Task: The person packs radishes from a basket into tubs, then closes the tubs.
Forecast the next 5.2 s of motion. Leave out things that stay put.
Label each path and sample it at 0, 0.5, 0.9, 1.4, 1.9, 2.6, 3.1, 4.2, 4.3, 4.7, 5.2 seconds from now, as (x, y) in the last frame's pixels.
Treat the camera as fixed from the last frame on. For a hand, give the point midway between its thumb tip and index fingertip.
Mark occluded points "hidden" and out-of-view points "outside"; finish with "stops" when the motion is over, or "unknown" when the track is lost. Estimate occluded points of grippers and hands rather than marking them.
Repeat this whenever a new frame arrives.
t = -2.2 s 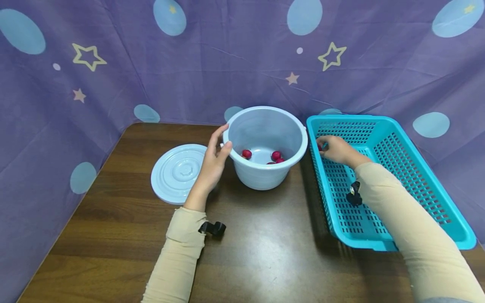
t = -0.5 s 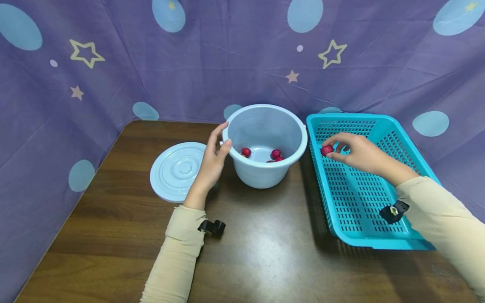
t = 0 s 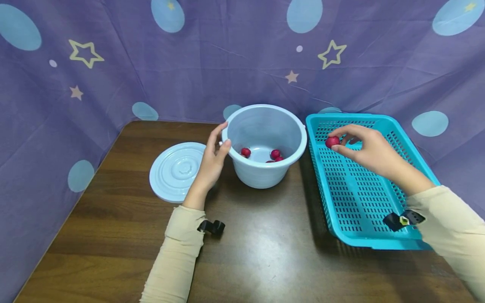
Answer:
small red radish: (332, 142) (326, 138) (312, 136) (296, 142) (288, 144) hidden hidden hidden hidden hidden hidden
left hand: (223, 132) (223, 132) (223, 132) (223, 132) (223, 132) (223, 132) (224, 130) (184, 142) (179, 144) (166, 151) (151, 164)
right hand: (324, 142) (319, 138) (307, 137) (290, 141) (282, 145) (282, 143) (283, 143) (230, 185) (225, 187) (213, 185) (206, 178)

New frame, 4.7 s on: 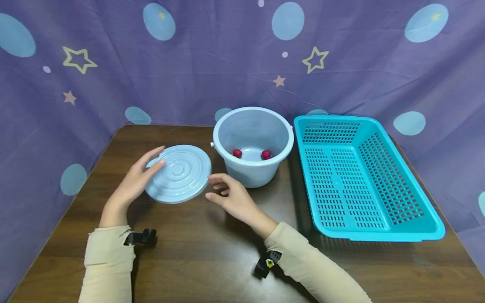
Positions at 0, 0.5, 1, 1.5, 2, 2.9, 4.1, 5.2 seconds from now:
round pale blue plastic lid: (177, 173) (177, 173) (177, 173) (176, 174) (177, 174) (175, 168) (143, 155) (186, 134)
left hand: (158, 153) (143, 166) (144, 176) (141, 182) (142, 184) (140, 175) (95, 165) (131, 137)
right hand: (203, 185) (197, 179) (197, 176) (196, 178) (194, 179) (195, 175) (176, 163) (222, 146)

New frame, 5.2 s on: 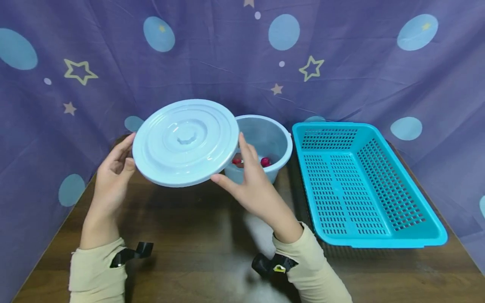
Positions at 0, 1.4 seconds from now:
round pale blue plastic lid: (186, 141) (248, 135)
left hand: (131, 145) (199, 131)
right hand: (221, 153) (271, 146)

